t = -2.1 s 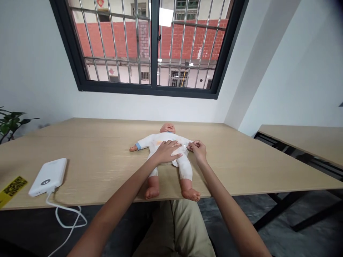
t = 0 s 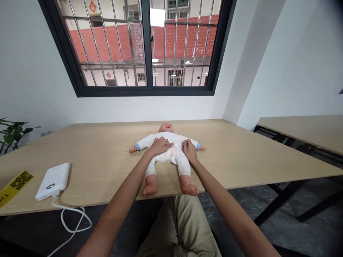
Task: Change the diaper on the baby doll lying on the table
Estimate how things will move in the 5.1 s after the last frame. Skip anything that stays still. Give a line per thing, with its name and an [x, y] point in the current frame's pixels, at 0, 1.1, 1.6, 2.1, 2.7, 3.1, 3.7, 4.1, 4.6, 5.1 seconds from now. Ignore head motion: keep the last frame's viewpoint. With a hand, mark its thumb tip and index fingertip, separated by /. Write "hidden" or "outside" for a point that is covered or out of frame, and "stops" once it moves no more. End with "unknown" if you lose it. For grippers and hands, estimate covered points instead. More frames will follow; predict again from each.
left hand: [173, 144]/[171, 149] [153, 151]/[153, 151] [160, 145]/[158, 144] [151, 140]/[148, 138] [154, 143]/[149, 139] [154, 145]/[152, 142] [151, 142]/[150, 141] [151, 142]/[148, 140] [150, 139]/[144, 139] [149, 137]/[145, 138]
right hand: [186, 143]/[183, 143] [180, 144]/[181, 145] [181, 143]/[182, 146] [181, 143]/[181, 146] [181, 143]/[181, 146] [180, 135]/[179, 136] [155, 140]/[154, 141] [154, 136]/[154, 136] [153, 143]/[156, 142] [154, 142]/[148, 137]

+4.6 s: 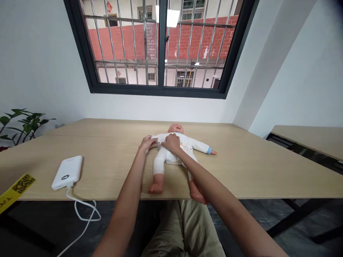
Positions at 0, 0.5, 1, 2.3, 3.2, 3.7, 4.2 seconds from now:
left hand: [160, 139]/[154, 139] [160, 137]/[156, 138] [161, 138]/[159, 139] [172, 142]/[172, 144] [173, 145]/[170, 140] stops
right hand: [162, 143]/[165, 143] [164, 142]/[158, 137] [161, 141]/[160, 137] [195, 139]/[192, 140] [193, 146]/[191, 148] [184, 145]/[185, 140] [183, 147]/[184, 149]

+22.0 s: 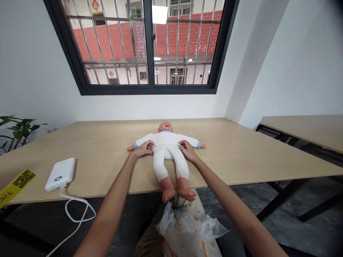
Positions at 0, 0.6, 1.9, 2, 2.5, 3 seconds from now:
white diaper with orange print: [189, 231] [189, 231] [194, 239] [194, 240] [197, 237] [191, 209]
left hand: [154, 153]/[154, 146] [155, 151]/[154, 149] outside/[197, 253] outside/[191, 236] [181, 224]/[188, 226] [174, 193]/[176, 187]
right hand: [181, 148]/[179, 144] [179, 150]/[178, 147] [212, 167]/[212, 162] [227, 190]/[224, 184] [220, 232]/[210, 208] [203, 199]/[201, 210]

